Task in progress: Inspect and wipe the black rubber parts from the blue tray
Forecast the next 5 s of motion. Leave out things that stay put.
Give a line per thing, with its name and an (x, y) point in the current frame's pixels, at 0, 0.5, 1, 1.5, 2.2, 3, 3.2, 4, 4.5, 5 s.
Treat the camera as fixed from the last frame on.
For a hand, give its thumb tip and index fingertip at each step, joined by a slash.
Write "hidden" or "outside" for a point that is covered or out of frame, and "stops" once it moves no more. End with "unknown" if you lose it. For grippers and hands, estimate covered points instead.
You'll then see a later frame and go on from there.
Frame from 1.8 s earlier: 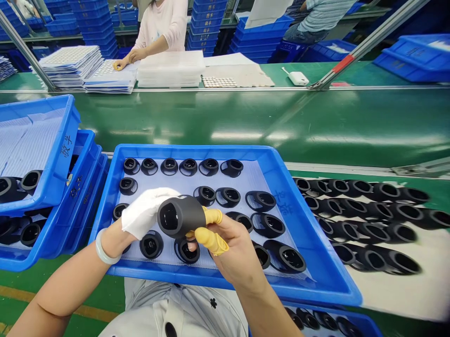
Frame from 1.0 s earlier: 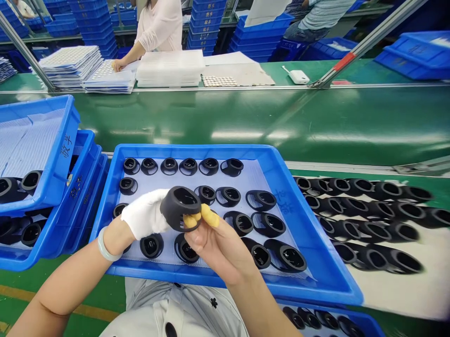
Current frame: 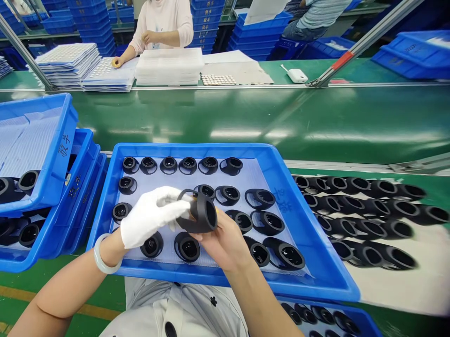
black rubber part: (198, 212) (186, 213) (183, 209) (175, 197) (145, 185) stops
black rubber part: (205, 191) (205, 191) (205, 191) (205, 191) (205, 191) (194, 193) (187, 202) (188, 206) (185, 215) (185, 218)
left hand: (190, 204)/(188, 204) (174, 194)/(186, 188) (175, 192)/(180, 193) (170, 183)/(172, 187) (193, 214)/(200, 210) (179, 189)/(179, 185) (182, 189)/(186, 196) (183, 192)/(186, 199) (175, 194)/(188, 191) (184, 206)/(179, 216)
right hand: (199, 205)/(195, 208) (207, 217)/(203, 208) (208, 206)/(194, 205) (177, 210)/(186, 178) (149, 192)/(150, 179) (191, 204)/(196, 176) (186, 218)/(201, 180) (202, 211)/(197, 189) (184, 241)/(198, 226) (206, 216)/(195, 233)

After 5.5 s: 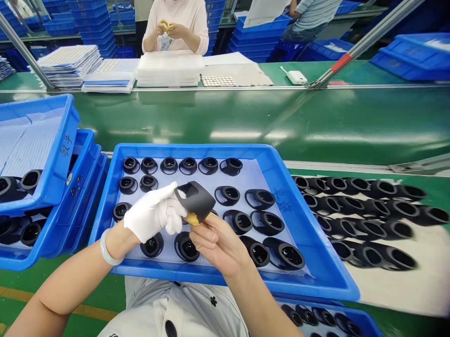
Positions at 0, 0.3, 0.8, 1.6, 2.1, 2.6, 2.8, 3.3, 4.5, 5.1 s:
black rubber part: (195, 201) (197, 203) (201, 211) (184, 210) (189, 203) (187, 200) (196, 187) (169, 184) stops
black rubber part: (227, 195) (227, 195) (227, 195) (227, 195) (227, 195) (227, 195) (227, 195) (227, 195) (195, 204) (196, 206)
left hand: (174, 182)/(184, 203) (178, 183)/(187, 208) (190, 206)/(190, 208) (184, 203)/(179, 211) (180, 190)/(177, 204) (181, 187)/(179, 195) (183, 192)/(185, 192) (203, 227)/(210, 228) (182, 194)/(186, 192) (188, 196)/(186, 199)
right hand: (191, 213)/(196, 214) (189, 214)/(192, 218) (209, 202)/(205, 192) (208, 220)/(197, 224) (210, 201)/(204, 214) (183, 213)/(195, 182) (196, 193)/(199, 177) (169, 191)/(171, 176) (199, 222)/(212, 189) (209, 204)/(193, 192)

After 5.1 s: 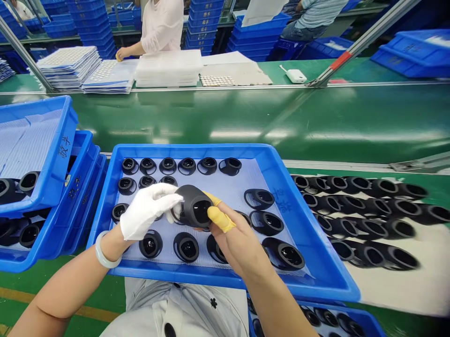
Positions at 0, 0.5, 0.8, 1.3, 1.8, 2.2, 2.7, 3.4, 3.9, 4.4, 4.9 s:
black rubber part: (193, 207) (190, 213) (182, 216) (181, 221) (194, 207) (193, 208) (198, 214) hidden (179, 192) (185, 185) (188, 183)
left hand: (184, 197)/(183, 200) (171, 200)/(187, 197) (177, 195)/(182, 197) (182, 209)/(177, 218) (177, 188)/(180, 198) (176, 188)/(180, 211) (188, 208)/(187, 208) (175, 190)/(175, 192) (170, 186)/(169, 179) (164, 180)/(165, 175) (171, 188)/(175, 183)
right hand: (206, 205)/(191, 192) (194, 231)/(199, 209) (196, 236)/(187, 238) (204, 215)/(186, 234) (195, 209)/(198, 212) (189, 211)/(185, 222) (216, 207)/(199, 200) (208, 215)/(214, 188) (193, 196)/(198, 181) (190, 187)/(196, 174) (250, 196)/(261, 187)

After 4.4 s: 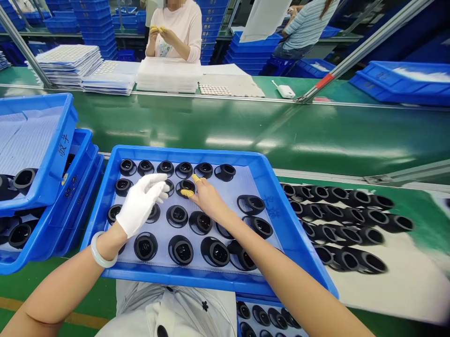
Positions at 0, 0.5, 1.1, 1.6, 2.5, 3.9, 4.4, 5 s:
black rubber part: (251, 204) (244, 199) (198, 204) (199, 208) (193, 220) (201, 207) (206, 214) (199, 204)
left hand: (164, 183)/(164, 177) (171, 190)/(173, 186) (178, 196)/(183, 196) (181, 200)/(184, 200) (181, 205)/(187, 209) (179, 194)/(188, 208) (183, 208)/(185, 208) (176, 193)/(173, 189)
right hand: (186, 191)/(192, 178) (242, 201)/(252, 193) (202, 218)/(214, 185) (203, 211)/(196, 192) (200, 233)/(191, 234) (188, 213)/(183, 222) (215, 205)/(202, 200) (203, 217)/(212, 195)

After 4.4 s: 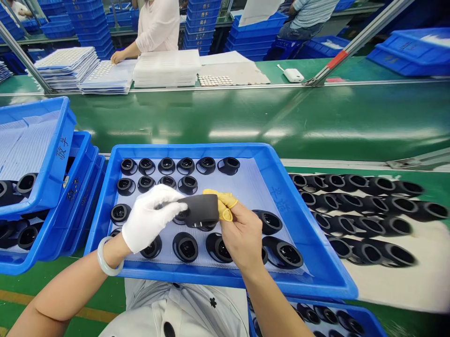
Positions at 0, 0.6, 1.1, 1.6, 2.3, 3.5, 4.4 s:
black rubber part: (199, 211) (189, 200) (216, 184) (208, 185) stops
black rubber part: (121, 214) (121, 214) (121, 214) hidden hidden (184, 203) (174, 214)
left hand: (182, 205)/(185, 205) (175, 190)/(172, 186) (172, 189)/(174, 184) (147, 170)/(152, 167) (132, 161)/(136, 158) (189, 206)/(186, 191) (172, 188)/(174, 208)
right hand: (216, 201)/(203, 196) (204, 214)/(211, 190) (207, 196)/(222, 176) (209, 189)/(215, 181) (118, 214)/(117, 211) (176, 213)/(193, 180) (191, 206)/(186, 222)

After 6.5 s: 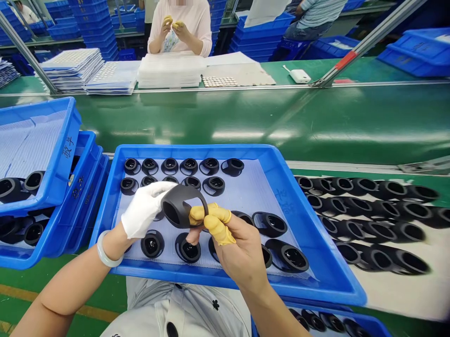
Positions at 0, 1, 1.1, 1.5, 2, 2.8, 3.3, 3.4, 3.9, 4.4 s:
black rubber part: (184, 206) (187, 197) (185, 198) (187, 204) (249, 185) (239, 186) stops
black rubber part: hidden hidden hidden hidden (155, 212) (151, 210) (171, 201) (179, 201) (181, 212) (195, 206)
left hand: (177, 193)/(179, 192) (171, 184)/(172, 191) (172, 184)/(171, 191) (184, 194)/(179, 208) (156, 175)/(163, 172) (145, 164)/(149, 162) (175, 188)/(178, 200) (179, 190)/(177, 206) (176, 191)/(175, 202) (176, 186)/(183, 197)
right hand: (207, 218)/(193, 218) (189, 205)/(189, 210) (187, 206)/(182, 212) (185, 217)/(191, 193) (244, 187)/(251, 183) (153, 217)/(155, 206) (177, 214)/(190, 180) (179, 214)/(195, 181) (198, 213)/(193, 194) (186, 210)/(191, 222)

